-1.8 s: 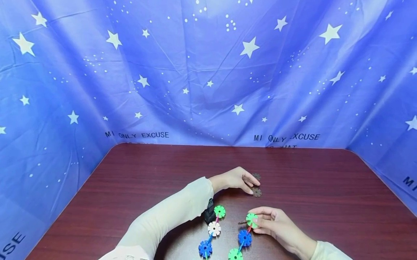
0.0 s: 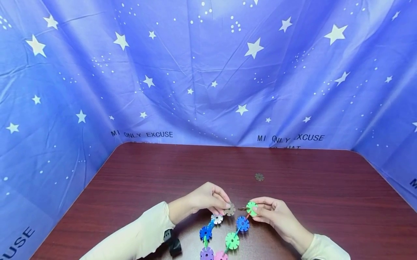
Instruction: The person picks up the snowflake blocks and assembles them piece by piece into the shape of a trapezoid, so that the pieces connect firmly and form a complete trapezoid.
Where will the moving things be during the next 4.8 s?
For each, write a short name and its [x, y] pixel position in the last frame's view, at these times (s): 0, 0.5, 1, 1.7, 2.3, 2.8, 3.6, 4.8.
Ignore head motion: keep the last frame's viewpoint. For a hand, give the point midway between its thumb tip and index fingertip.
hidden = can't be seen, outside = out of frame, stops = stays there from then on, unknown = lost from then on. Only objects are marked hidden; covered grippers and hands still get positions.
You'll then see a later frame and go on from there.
brown snowflake block: [230, 209] [234, 212] [234, 211] [235, 210] [235, 210] [235, 209] [238, 208] [239, 212]
left hand: [233, 208] [237, 210] [238, 208] [240, 207] [241, 206] [241, 206] [240, 195] [261, 177]
right hand: [254, 208] [255, 209] [255, 208] [255, 208] [254, 210] [254, 209] [248, 210] [250, 216]

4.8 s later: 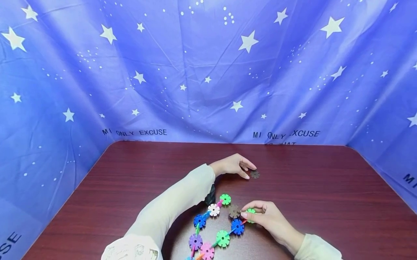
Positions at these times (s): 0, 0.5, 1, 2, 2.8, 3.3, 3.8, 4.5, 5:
brown snowflake block: [255, 174] [255, 174] [249, 176] [224, 190] [224, 202] stops
left hand: [257, 175] [259, 175] [254, 178] [228, 189] [227, 202] [229, 203] stops
right hand: [245, 215] [245, 215] [245, 216] [246, 208] stops

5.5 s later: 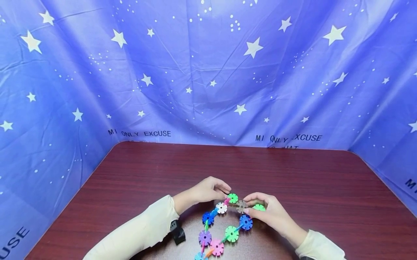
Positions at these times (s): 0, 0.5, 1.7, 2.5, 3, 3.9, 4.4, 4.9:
multicolored snowflake block assembly: [232, 234] [236, 234] [240, 237] [239, 240] [237, 240] [235, 237] [238, 213] [237, 193]
brown snowflake block: [242, 207] [245, 207] [244, 210] [244, 212] [244, 212] [245, 211] [258, 198] [259, 184]
brown snowflake block: [233, 205] [236, 206] [235, 203] [237, 204] [237, 206] [240, 203] [253, 188] [256, 175]
left hand: [232, 195] [236, 196] [227, 198] [233, 201] [233, 201] [233, 196] [218, 181] [222, 183]
right hand: [247, 207] [243, 208] [241, 205] [242, 207] [243, 208] [245, 207] [258, 191] [261, 178]

